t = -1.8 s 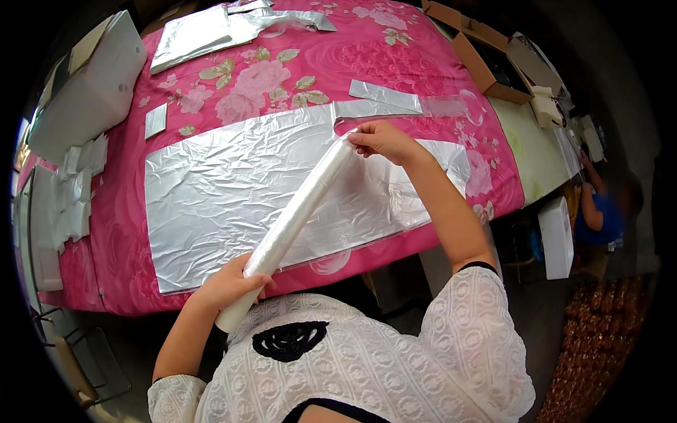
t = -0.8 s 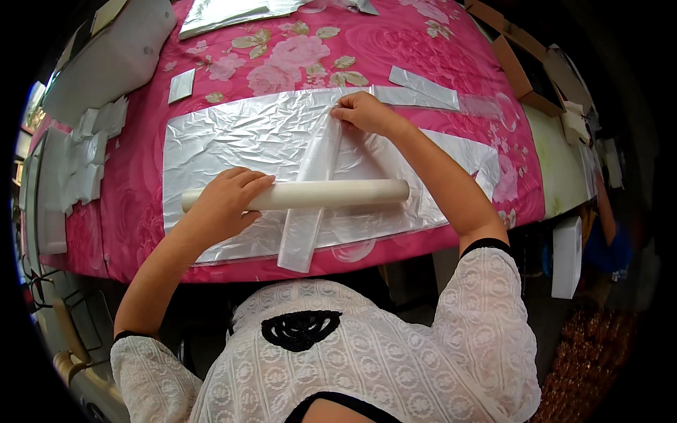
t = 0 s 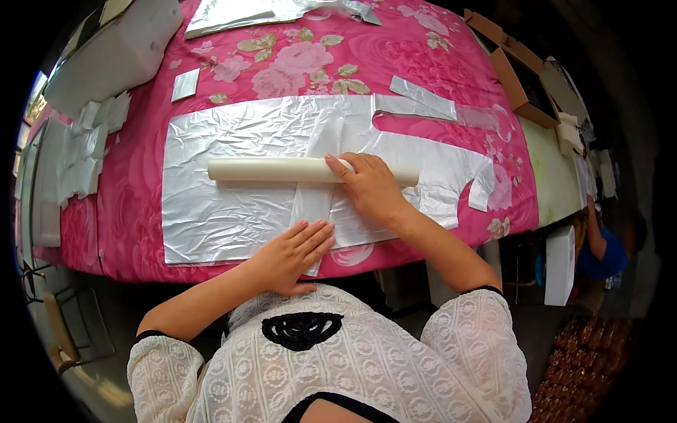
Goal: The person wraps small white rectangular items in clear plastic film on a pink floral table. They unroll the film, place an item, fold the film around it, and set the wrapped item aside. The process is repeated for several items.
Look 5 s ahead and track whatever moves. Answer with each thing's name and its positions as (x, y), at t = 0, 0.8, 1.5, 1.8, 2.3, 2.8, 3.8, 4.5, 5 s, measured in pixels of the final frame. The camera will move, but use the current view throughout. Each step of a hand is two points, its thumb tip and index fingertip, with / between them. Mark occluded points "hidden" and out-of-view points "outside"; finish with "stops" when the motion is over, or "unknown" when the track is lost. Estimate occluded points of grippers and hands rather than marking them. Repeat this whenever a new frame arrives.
white plastic tube: (312, 170) (330, 216) (321, 112) stops
thin translucent plastic bag: (317, 192) (315, 192) (314, 194) (315, 199) (316, 202) (318, 210) (315, 185) (313, 175) (313, 174)
left hand: (316, 286)/(332, 237) (314, 282)/(341, 247) (309, 277)/(331, 251) (303, 278)/(323, 258) (296, 266)/(321, 251) (298, 236)/(311, 214) (337, 240)/(316, 185) (309, 221)/(306, 168) (290, 202)/(304, 176)
right hand: (346, 184)/(330, 155) (374, 220)/(352, 194) (348, 137)/(332, 116) (339, 210)/(320, 196) (336, 232)/(322, 216) (337, 219)/(324, 209) (328, 195)/(335, 190) (331, 189)/(317, 172) (325, 182)/(318, 177)

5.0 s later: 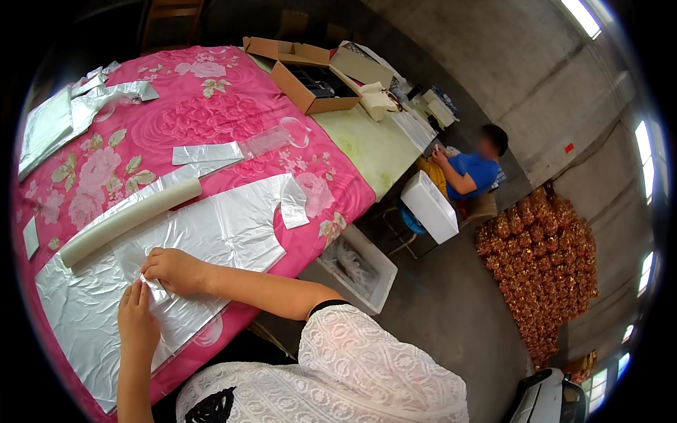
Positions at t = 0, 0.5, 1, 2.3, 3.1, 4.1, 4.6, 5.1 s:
thin translucent plastic bag: (146, 279) (162, 308) (158, 305) (149, 287) (145, 288) (70, 316) (35, 243) (32, 237)
thin translucent plastic bag: (122, 270) (122, 270) (122, 270) (122, 270) (122, 270) (122, 270) (122, 270) (154, 264)
left hand: (145, 312)/(141, 284) (172, 342)/(166, 318) (165, 340)/(157, 316) (179, 306)/(133, 272) (154, 367)/(147, 350) (63, 323)/(55, 309) unknown
right hand: (158, 281)/(149, 280) (180, 308)/(168, 310) (178, 302)/(167, 301) (154, 283)/(168, 291) (145, 306)/(129, 280) (111, 323)/(106, 316) (228, 164)/(233, 143) (252, 150)/(252, 136)

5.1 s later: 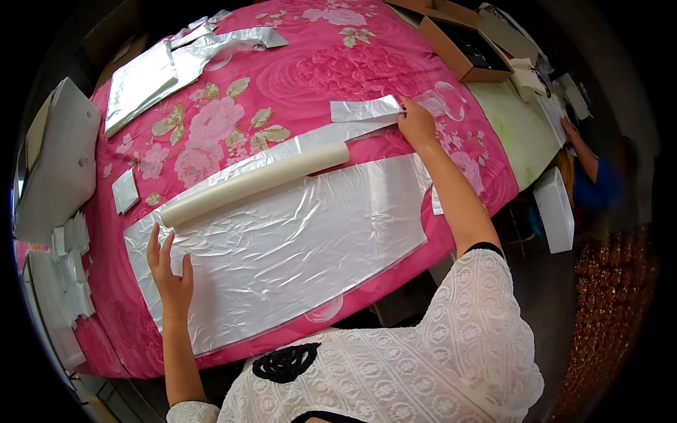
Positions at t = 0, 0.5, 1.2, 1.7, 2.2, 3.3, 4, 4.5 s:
white plastic tube: (255, 183) (255, 183) (259, 227) (304, 236) (306, 234) (311, 241) (319, 244) (314, 249)
thin translucent plastic bag: (280, 233) (283, 238) (295, 235) (281, 229) (279, 223) (278, 223) (286, 228) (297, 258)
left hand: (181, 254)/(169, 230) (211, 269)/(200, 245) (275, 260)/(258, 222) (337, 281)/(321, 240) (331, 273)/(305, 225) (342, 284)/(319, 236) (346, 284)/(329, 238) (330, 273)/(333, 263)
right hand: (404, 114)/(404, 99) (425, 111)/(433, 96) (344, 249)/(340, 217) (458, 178)/(472, 161) (433, 190)/(450, 175) (448, 162)/(454, 151) (469, 169)/(472, 165) (325, 326)/(316, 310)

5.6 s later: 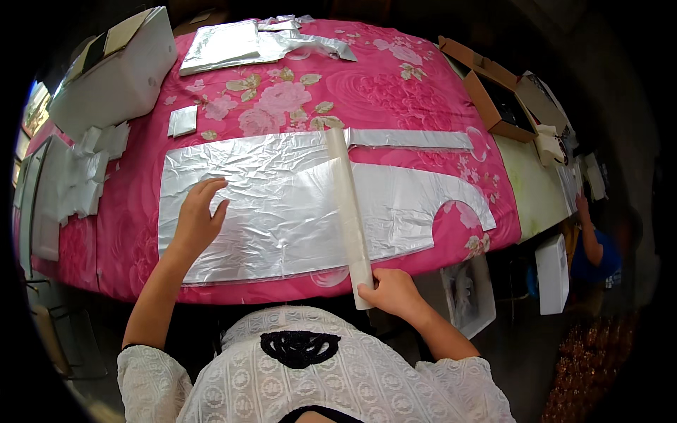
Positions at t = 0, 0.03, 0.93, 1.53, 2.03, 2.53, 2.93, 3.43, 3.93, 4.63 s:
white plastic tube: (349, 217) (348, 216) (344, 217) (344, 217) (344, 217) (348, 214) (267, 225) (181, 231) (173, 230) (228, 251)
thin translucent plastic bag: (291, 206) (291, 206) (290, 206) (292, 200) (252, 208) (269, 210) (248, 212) (181, 220) (178, 202) (234, 230)
left hand: (237, 207)/(235, 184) (257, 211)/(257, 186) unknown
right hand: (358, 286)/(373, 286) (358, 287)/(374, 287) (343, 140)/(338, 149) (297, 107)/(294, 91) (256, 191)/(238, 164) (355, 212)/(347, 190) (225, 266)/(217, 258) (168, 249)/(159, 225) (153, 186)/(157, 187) (231, 176)/(239, 170)

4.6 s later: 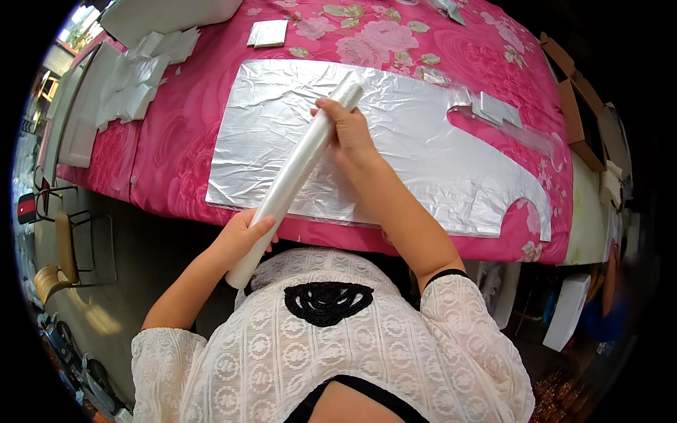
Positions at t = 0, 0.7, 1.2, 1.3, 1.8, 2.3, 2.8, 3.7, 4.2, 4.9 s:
white plastic tube: (296, 180) (299, 199) (300, 202) (296, 210) (327, 211) (352, 159) (364, 165) (369, 88) (374, 84) (374, 84)
thin translucent plastic bag: (309, 159) (309, 183) (319, 178) (337, 162) (376, 137) (361, 136) (357, 140) (357, 166) (358, 172) (367, 147)
left hand: (274, 218)/(278, 223) (273, 253)/(271, 243) (274, 256)/(271, 245) (271, 259)/(270, 249) (262, 234)/(267, 206) (335, 232)/(355, 188) (351, 253)/(360, 202) (341, 243)/(368, 218) (326, 241)/(339, 231) (345, 162)/(342, 138)
right hand: (322, 99)/(329, 97) (354, 115)/(357, 122) (372, 106)/(371, 111) (400, 95)/(398, 97) (437, 82)/(435, 85) (400, 75)/(399, 76) (374, 177)/(370, 148) (379, 100)/(365, 78) (376, 206)/(353, 187) (376, 163)/(374, 168)

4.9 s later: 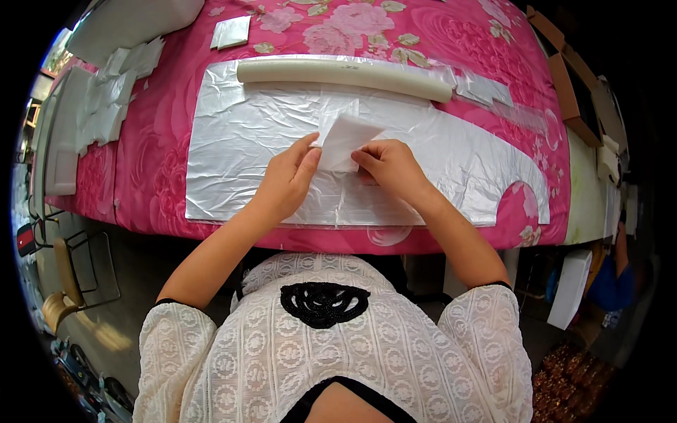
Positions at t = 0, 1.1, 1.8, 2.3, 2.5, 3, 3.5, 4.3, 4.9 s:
white plastic tube: (345, 73) (345, 73) (345, 73) (345, 73) (345, 73) (345, 73) (345, 73) (340, 75) (382, 149)
thin translucent plastic bag: (344, 143) (343, 140) (337, 144) (343, 146) (341, 141) (319, 138) (247, 229) (238, 32) (238, 32)
left hand: (320, 162)/(317, 135) (324, 177)/(342, 152) (321, 153)/(307, 122) (353, 174)/(343, 122) (356, 179)/(336, 122) (279, 222)/(284, 220) (231, 243)/(227, 232) (238, 237)/(232, 213) (392, 207)/(394, 154)
right hand: (355, 159)/(354, 163) (364, 155)/(346, 142) (354, 149)/(356, 158) (351, 147)/(358, 161) (345, 155)/(361, 160) (297, 170)/(298, 128) (245, 218)/(246, 210) (318, 73)/(323, 53) (427, 178)/(431, 149)

